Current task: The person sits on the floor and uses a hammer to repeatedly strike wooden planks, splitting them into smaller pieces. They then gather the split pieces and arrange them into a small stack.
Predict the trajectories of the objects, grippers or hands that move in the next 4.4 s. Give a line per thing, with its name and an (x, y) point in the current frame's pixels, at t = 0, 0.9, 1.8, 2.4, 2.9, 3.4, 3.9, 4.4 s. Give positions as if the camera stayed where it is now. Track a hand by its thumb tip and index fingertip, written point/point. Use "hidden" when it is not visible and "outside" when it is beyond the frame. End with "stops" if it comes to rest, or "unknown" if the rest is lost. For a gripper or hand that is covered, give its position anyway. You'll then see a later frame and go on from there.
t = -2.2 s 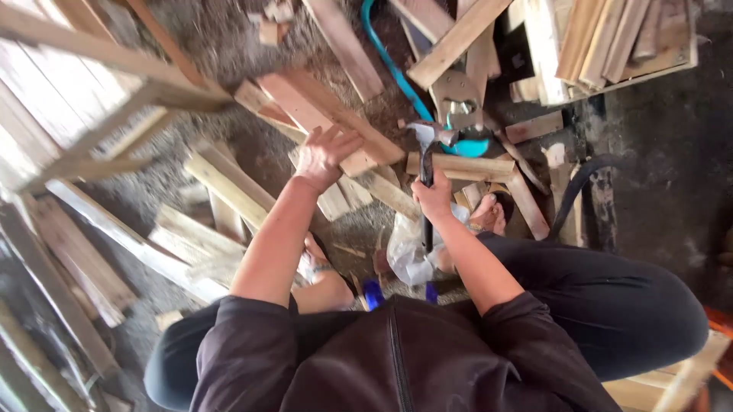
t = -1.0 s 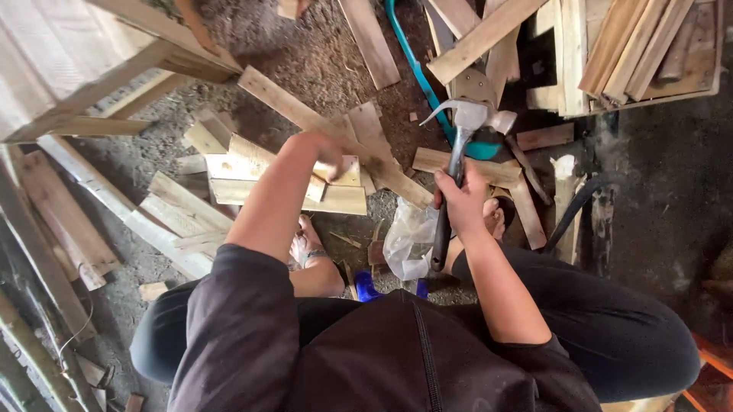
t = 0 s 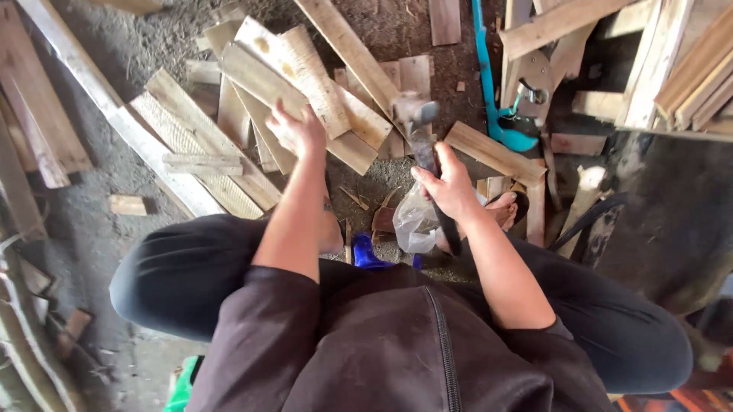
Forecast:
claw hammer: (429, 166) (408, 148) (402, 152) (402, 145) (340, 133) (387, 109) (411, 72) (465, 74)
left hand: (304, 104)/(280, 92) (363, 122)/(351, 84) (350, 124)/(351, 81) (340, 125)/(352, 83) (348, 122)/(351, 83) (362, 116)/(386, 69) (367, 121)/(388, 71) (371, 114)/(388, 81)
right hand: (414, 170)/(421, 151) (395, 149)/(403, 124) (388, 156)/(389, 136) (393, 149)/(402, 126) (332, 171)/(330, 156) (383, 106)/(391, 112) (398, 48)/(408, 62) (498, 24)/(503, 38)

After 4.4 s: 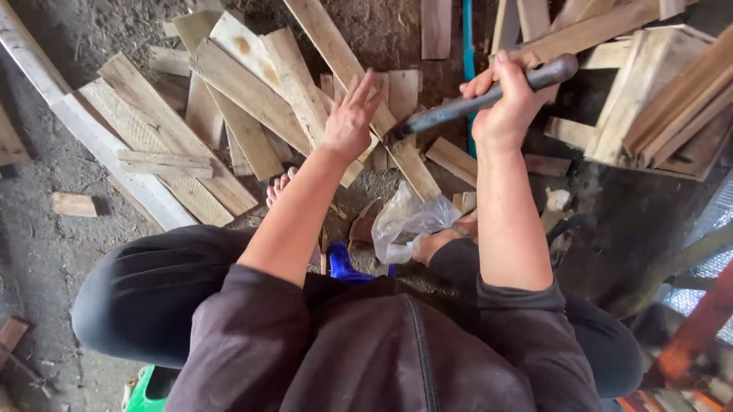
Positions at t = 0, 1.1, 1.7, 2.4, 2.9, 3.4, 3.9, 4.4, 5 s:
claw hammer: (464, 106) (372, 176) (350, 200) (347, 175) (355, 189) (359, 188) (356, 198) (382, 200) (418, 188)
left hand: (359, 125)/(379, 93) (335, 164)/(347, 121) (324, 140)/(349, 108) (343, 159)/(350, 112) (342, 155)/(350, 112) (344, 154)/(352, 112) (345, 157)/(356, 113) (354, 165)/(365, 124) (376, 165)/(407, 108)
right hand: (502, 63)/(505, 77) (355, 203)/(367, 206) (323, 261)/(340, 252) (322, 238)/(318, 233) (333, 250)/(331, 246) (327, 251)/(326, 246) (324, 257)/(324, 254) (338, 249)/(338, 244) (362, 215)/(381, 221)

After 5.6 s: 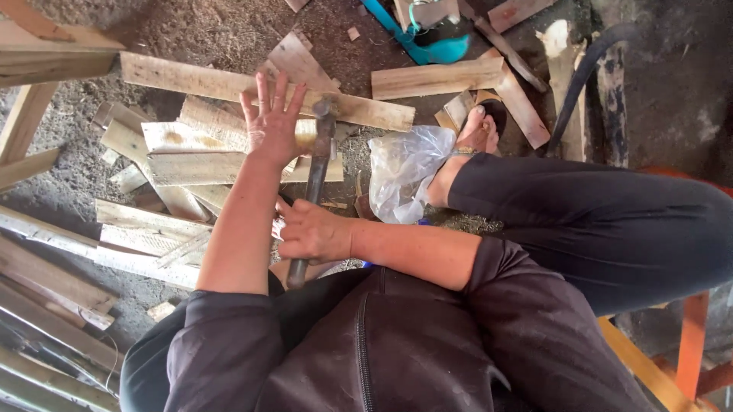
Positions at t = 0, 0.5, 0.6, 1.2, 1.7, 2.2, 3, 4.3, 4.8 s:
claw hammer: (314, 183) (318, 211) (316, 200) (353, 172) (335, 183) (381, 200) (334, 171) (278, 220) (305, 192)
nailed wooden boards with crosspiece: (235, 144) (235, 144) (235, 144) (235, 144) (235, 144) (235, 144) (220, 143) (209, 144) (222, 143)
left hand: (317, 156)/(302, 83) (315, 159)/(302, 84) (314, 159)/(300, 83) (244, 176)/(218, 202) (296, 173)/(298, 172) (278, 176)/(281, 179) (275, 161)/(264, 133) (276, 182)/(260, 133) (279, 152)/(271, 109)
right hand: (297, 256)/(288, 249) (314, 281)/(295, 276) (304, 269)/(298, 262) (348, 163)/(367, 167) (336, 199)/(336, 165) (384, 220)/(383, 205) (365, 194)/(341, 169) (320, 247)/(301, 219) (361, 216)/(357, 209)

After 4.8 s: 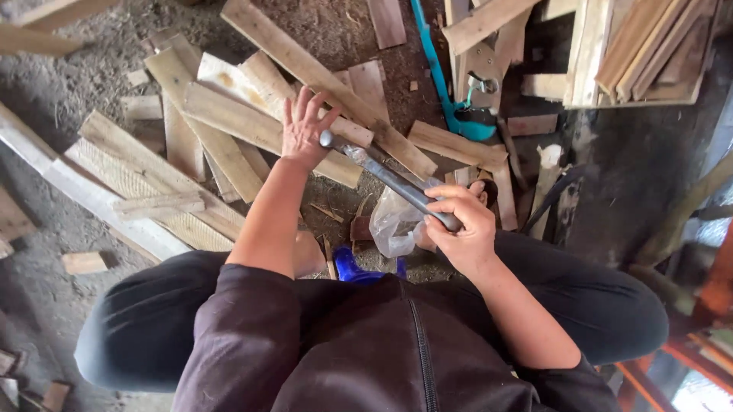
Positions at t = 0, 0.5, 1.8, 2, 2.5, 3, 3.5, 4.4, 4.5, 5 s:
claw hammer: (389, 180) (420, 172) (406, 191) (407, 194) (409, 204) (389, 205) (388, 190) (380, 186) (379, 182) (393, 181)
nailed wooden boards with crosspiece: (273, 114) (289, 127) (280, 123) stops
long narrow wooden plank: (329, 87) (329, 87) (332, 87) (317, 92) (328, 149) (322, 151) (323, 147) (321, 148) (322, 143) (320, 149)
left hand: (326, 145)/(342, 107) (340, 140)/(351, 113) (311, 101)/(339, 67) (324, 113)/(343, 90) (310, 165)/(321, 134) (323, 161)/(342, 122) (328, 151)/(336, 121) (335, 145)/(334, 125) (332, 143)/(330, 128) (351, 164)/(339, 117)
right hand: (428, 217)/(433, 209) (456, 202)/(465, 194) (442, 240)/(449, 231) (442, 240)/(449, 230) (436, 245)/(443, 236) (424, 251)/(425, 240) (432, 240)/(420, 234) (426, 228)/(414, 226) (429, 225)/(417, 220) (453, 217)/(441, 212)

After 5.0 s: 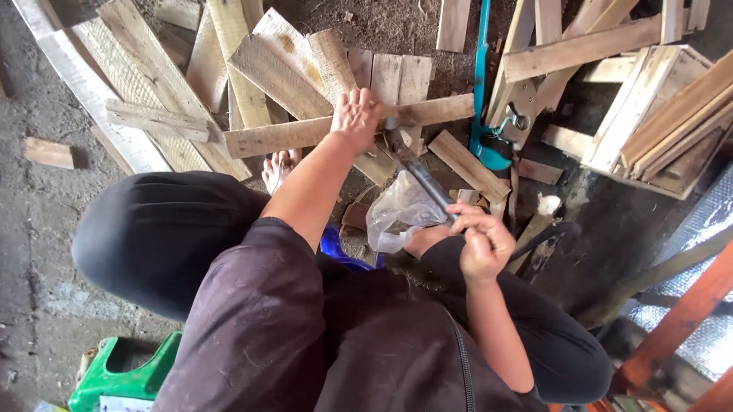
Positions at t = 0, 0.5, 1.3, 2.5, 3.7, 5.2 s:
claw hammer: (426, 181) (428, 171) (436, 166) (427, 152) (450, 175) (474, 176)
long narrow wooden plank: (352, 125) (350, 120) (356, 116) (359, 121) (366, 122) (376, 120)
left hand: (374, 150)/(378, 101) (371, 134)/(381, 103) (375, 138)/(374, 99) (378, 108)/(368, 98) (369, 133)/(382, 102) (371, 126)/(370, 103)
right hand: (472, 233)/(463, 225) (471, 227)/(464, 216) (478, 223)/(472, 213) (456, 213)/(449, 218) (476, 230)/(466, 234) (511, 206)/(488, 219)

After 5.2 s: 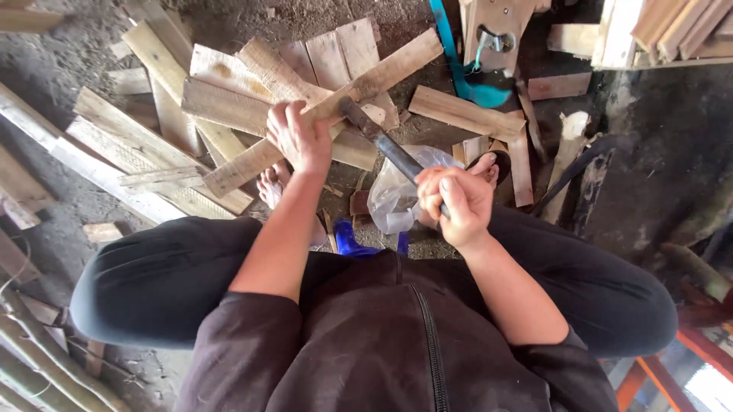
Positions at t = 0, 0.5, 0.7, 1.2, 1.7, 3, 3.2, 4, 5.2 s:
claw hammer: (399, 158) (368, 194) (361, 206) (345, 216) (331, 183) (348, 170) (344, 168) (387, 182) (453, 184)
nailed wooden boards with crosspiece: (275, 101) (271, 90) (280, 84) (310, 60) (311, 56) (312, 62) (313, 61) (298, 58) (303, 63)
long narrow wooden plank: (324, 113) (312, 118) (318, 112) (316, 106) (307, 100) (316, 101) (318, 100) (323, 105) (336, 108)
left hand: (322, 121)/(309, 99) (276, 138)/(280, 137) (291, 126)/(288, 124) (307, 113)/(296, 116) (343, 85)/(342, 70) (348, 78)/(336, 45) (346, 81)/(335, 50) (352, 86)/(342, 56) (337, 116)/(343, 85)
right hand: (447, 179)/(432, 198) (419, 221)/(402, 229) (386, 252)/(383, 259) (345, 272)/(347, 270) (341, 250)/(335, 251) (367, 245)/(371, 241) (349, 250)/(360, 239) (399, 220)/(413, 177) (438, 238)/(446, 212)

